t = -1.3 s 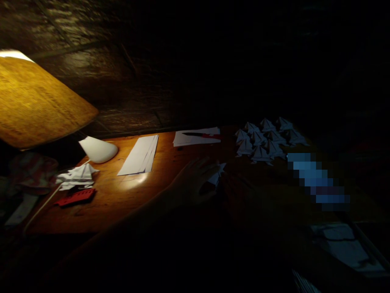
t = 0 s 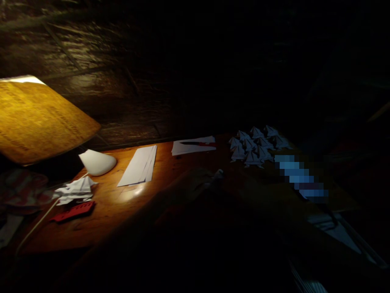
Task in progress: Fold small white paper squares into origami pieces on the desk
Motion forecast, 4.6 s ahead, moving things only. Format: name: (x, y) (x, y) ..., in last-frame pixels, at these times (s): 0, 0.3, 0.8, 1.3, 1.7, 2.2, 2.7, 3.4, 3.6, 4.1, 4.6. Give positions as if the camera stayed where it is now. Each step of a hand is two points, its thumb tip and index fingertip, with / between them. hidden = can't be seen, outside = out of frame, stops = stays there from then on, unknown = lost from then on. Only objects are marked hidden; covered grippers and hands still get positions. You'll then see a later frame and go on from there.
white folded paper origami piece: (215, 178) (214, 179) (216, 183) (220, 186) stops
left hand: (209, 185)/(218, 182) (208, 185)/(215, 187) (211, 192)/(221, 190) (211, 193)/(221, 191) (210, 192)/(223, 189) (211, 203)/(222, 193) (210, 204)/(220, 196) (209, 204)/(220, 199) stops
right hand: (227, 194)/(220, 190) (230, 187)/(226, 190) (226, 183)/(224, 183) (225, 175)/(223, 179) (229, 189)/(226, 187) (223, 178)/(224, 179) (222, 176)/(225, 178) (221, 175)/(224, 177) (221, 176)/(224, 176) (221, 175)/(224, 176) (225, 173)/(226, 174)

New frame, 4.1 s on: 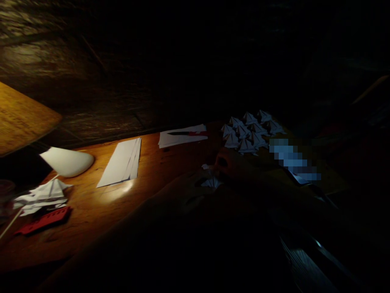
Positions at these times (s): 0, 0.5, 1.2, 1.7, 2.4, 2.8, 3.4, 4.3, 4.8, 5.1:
white folded paper origami piece: (211, 179) (212, 178) (212, 178) (214, 176) (213, 178) (212, 177) (210, 171) (213, 164) (215, 161) (210, 160)
left hand: (202, 196)/(217, 191) (202, 197)/(216, 192) (203, 198)/(217, 191) (202, 196)/(222, 184) (206, 198)/(220, 184) (209, 202)/(222, 185) (207, 184)/(210, 180) (211, 159)/(201, 148) (211, 164)/(212, 157) (211, 166)/(213, 154)
right hand: (214, 166)/(217, 167) (218, 164)/(219, 165) (216, 164)/(220, 163) (219, 166)/(220, 161) (216, 172)/(217, 161) (217, 168)/(216, 162) (218, 170)/(218, 163) (212, 169)/(214, 168) (208, 166)/(218, 157) (213, 160)/(218, 153)

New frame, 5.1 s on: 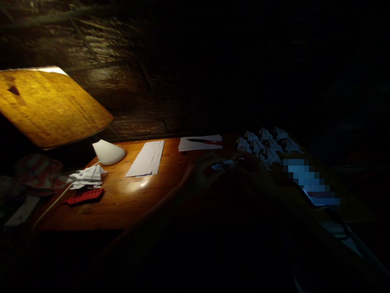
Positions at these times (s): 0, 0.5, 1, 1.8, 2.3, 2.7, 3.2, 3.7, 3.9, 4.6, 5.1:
white folded paper origami piece: (225, 165) (223, 167) (224, 170) (219, 181) (219, 184) (220, 187) (219, 189) (228, 171) (231, 164) (236, 161) (233, 169)
left hand: (225, 171)/(228, 161) (223, 170)/(225, 165) (227, 169)/(226, 164) (200, 180)/(215, 165) (217, 193)/(227, 186) (206, 167)/(212, 165) (221, 192)/(225, 186) (221, 179)/(211, 158) (226, 174)/(218, 164) (229, 172)/(227, 172) (221, 170)/(219, 174)
right hand: (227, 166)/(232, 161) (233, 167)/(225, 163) (231, 164)/(231, 165) (245, 178)/(234, 177) (235, 187)/(227, 185) (241, 182)/(234, 181) (231, 192)/(226, 188) (225, 180)/(230, 165) (228, 171)/(232, 157) (228, 167)/(236, 170) (226, 174)/(231, 162)

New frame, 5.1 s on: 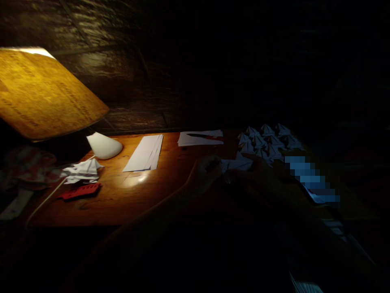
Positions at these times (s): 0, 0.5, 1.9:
left hand: (224, 167)/(221, 170) (226, 164)/(224, 161) (227, 168)/(217, 164)

